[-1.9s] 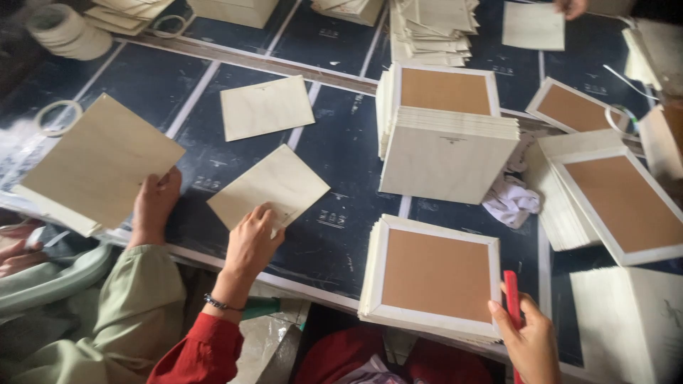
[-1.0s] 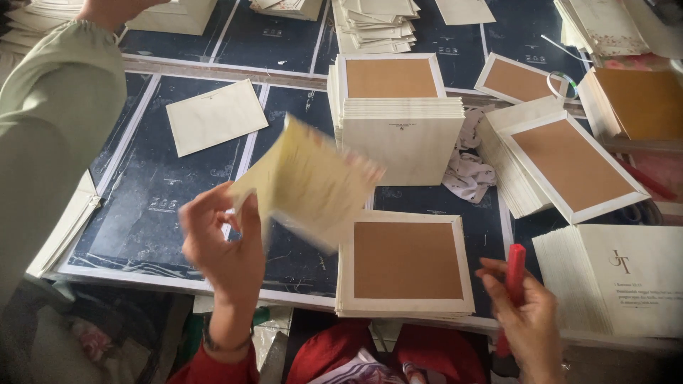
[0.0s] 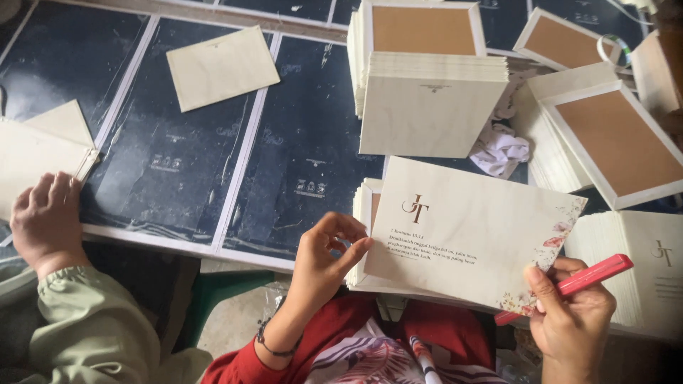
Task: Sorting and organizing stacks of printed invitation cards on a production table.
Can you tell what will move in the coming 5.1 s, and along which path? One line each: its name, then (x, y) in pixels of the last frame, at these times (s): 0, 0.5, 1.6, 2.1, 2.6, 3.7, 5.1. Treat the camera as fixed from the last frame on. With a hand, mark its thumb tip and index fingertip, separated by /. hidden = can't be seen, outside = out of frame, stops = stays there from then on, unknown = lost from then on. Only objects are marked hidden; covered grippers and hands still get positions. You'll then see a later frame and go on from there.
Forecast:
red stick-shaped folding tool: (566, 288) (521, 277) (512, 273) (508, 272) (487, 265) (497, 275) (512, 269)
cream folded JT invitation card: (470, 235) (431, 237) (419, 237) (415, 237) (411, 238) (422, 232) (429, 237)
left hand: (369, 240)/(360, 241) (366, 253)/(356, 257) (358, 255)/(351, 257) (353, 254)/(346, 260) (354, 257)/(338, 266) (369, 264)/(358, 234) (380, 217)/(384, 215)
right hand: (531, 271)/(543, 272) (496, 263)/(504, 247) (481, 263)/(491, 252) (480, 261)/(489, 252) (477, 265)/(473, 235) (490, 277)/(476, 271) (510, 234)/(514, 216)

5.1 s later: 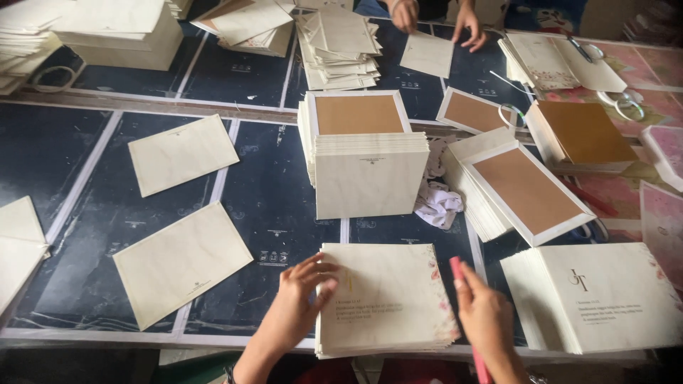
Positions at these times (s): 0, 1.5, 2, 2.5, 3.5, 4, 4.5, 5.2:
red stick-shaped folding tool: (467, 315) (480, 328) (463, 322) (475, 327) (444, 346) (479, 324) (470, 317) (467, 314)
cream folded JT invitation card: (181, 265) (181, 265) (181, 265) (181, 265) (354, 330) (391, 293) (376, 293) (378, 291)
white-edged brown cover board: (369, 185) (383, 205) (385, 286) (387, 288) (387, 288) hidden hidden hidden
left hand: (337, 284)/(343, 280) (355, 208)/(375, 195) (345, 334)/(353, 330) (204, 244)/(188, 206) (327, 288)/(329, 286) (332, 317)/(322, 325) (327, 317)/(321, 321) (327, 323)/(317, 318)
right hand: (459, 281)/(460, 264) (475, 290)/(464, 291) (443, 316)/(450, 326) (455, 318)/(452, 308) (425, 336)/(427, 333) (458, 310)/(464, 297) (446, 303)/(451, 279) (445, 300)/(451, 279)

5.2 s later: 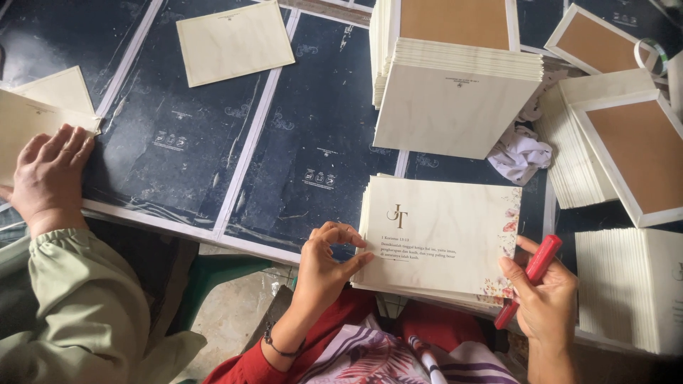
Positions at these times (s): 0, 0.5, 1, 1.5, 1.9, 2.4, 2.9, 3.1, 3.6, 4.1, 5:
red stick-shaped folding tool: (527, 281) (522, 279) (515, 268) (495, 267) (497, 264) (492, 264) (517, 301) (529, 288) (427, 228) (441, 224) (440, 209)
cream folded JT invitation card: (440, 237) (429, 239) (426, 240) (417, 243) (417, 244) (420, 244) (424, 244) (435, 244) (437, 198) (434, 208) (426, 247)
left hand: (372, 256)/(362, 249) (368, 255)/(367, 225) (366, 257)/(367, 223) (358, 259)/(362, 220) (355, 258)/(358, 217) (357, 259)/(361, 217) (370, 267)/(363, 227) (367, 234)/(378, 214) (394, 197)/(403, 178) (351, 185)/(358, 158) (382, 223)/(385, 181)
right hand: (504, 261)/(517, 240) (492, 261)/(505, 241) (493, 260)/(501, 242) (487, 266)/(487, 237) (483, 262)/(483, 257) (483, 261)/(481, 240) (482, 292)/(489, 271) (530, 288)/(523, 267) (428, 244)/(425, 202) (431, 225)/(449, 190) (450, 221)/(438, 186)

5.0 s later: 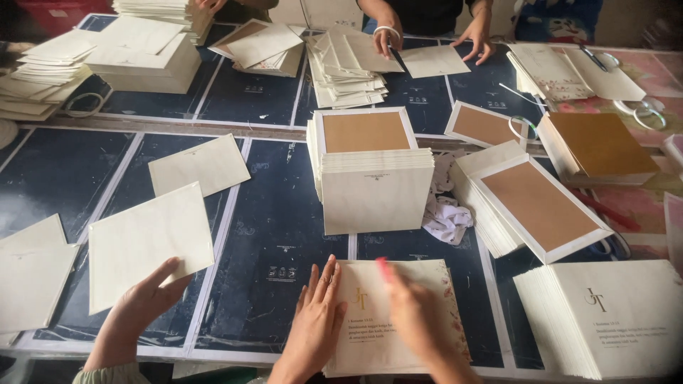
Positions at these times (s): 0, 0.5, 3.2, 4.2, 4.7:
red stick-shaped folding tool: (391, 279) (495, 323) (517, 284) (504, 353) (495, 354)
cream folded JT invitation card: (200, 166) (200, 166) (274, 216) (422, 309) (408, 315)
white-edged brown cover board: (377, 201) (386, 196) (367, 323) hidden hidden
left hand: (341, 303)/(337, 264) (350, 189)/(365, 170) (231, 196)/(245, 183) (342, 334)/(337, 340) (343, 343)/(337, 347)
right hand: (402, 288)/(383, 259) (495, 303)/(492, 299) (522, 288)/(500, 265) (479, 344)/(485, 318) (467, 341)/(472, 311)

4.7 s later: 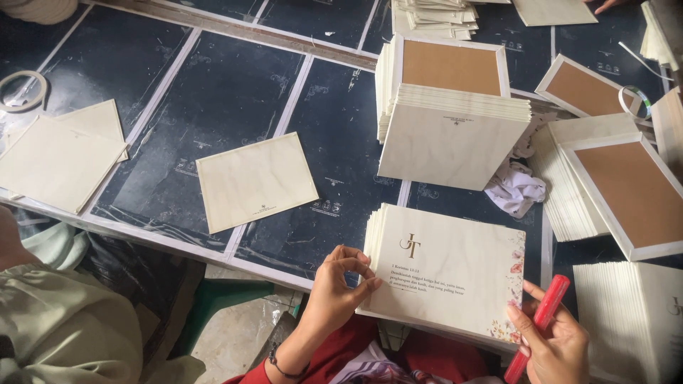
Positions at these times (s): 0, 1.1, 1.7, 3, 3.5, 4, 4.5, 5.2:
red stick-shaped folding tool: (538, 329) (535, 326) (530, 325) (525, 306) (509, 307) (510, 305) (537, 323) (576, 315)
cream folded JT invitation card: (446, 271) (450, 268) (452, 268) (443, 267) (446, 265) (446, 269) (452, 269) (477, 231)
left hand: (381, 281)/(374, 283) (374, 282)/(370, 283) (371, 281)/(368, 283) (378, 280)/(378, 247) (373, 278)/(379, 237) (371, 281)/(381, 240) (381, 296)/(381, 261) (421, 231)/(429, 212)
right hand: (510, 309)/(522, 282) (504, 311)/(515, 294) (502, 311)/(513, 293) (504, 313)/(507, 286) (495, 308)/(498, 296) (498, 309)/(499, 297) (515, 320)/(517, 301) (567, 326)/(581, 307)

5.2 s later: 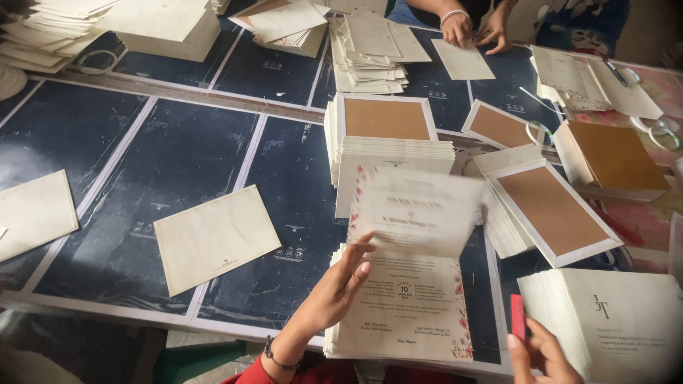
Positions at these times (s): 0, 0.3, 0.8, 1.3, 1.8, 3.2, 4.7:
red stick-shaped folding tool: (519, 325) (371, 289) (402, 289) (529, 302) (420, 267) (489, 329) (478, 296)
cream folded JT invitation card: (406, 261) (406, 258) (409, 256) (406, 301) (396, 302) (420, 350) hidden
white-edged brown cover board: (390, 163) (390, 163) (390, 163) (390, 163) (390, 163) (410, 295) (400, 296)
left hand: (368, 266)/(377, 247) (337, 263)/(348, 252) (308, 258)/(314, 237) (351, 288)/(362, 274) (346, 286)/(351, 276) (401, 334)/(408, 333) (261, 240)/(262, 242)
right hand: (513, 338)/(522, 318) (383, 313)/(366, 269) (402, 300)/(403, 259) (527, 311)/(531, 298) (424, 283)/(414, 245) (491, 309)/(493, 302) (463, 299)/(461, 298)

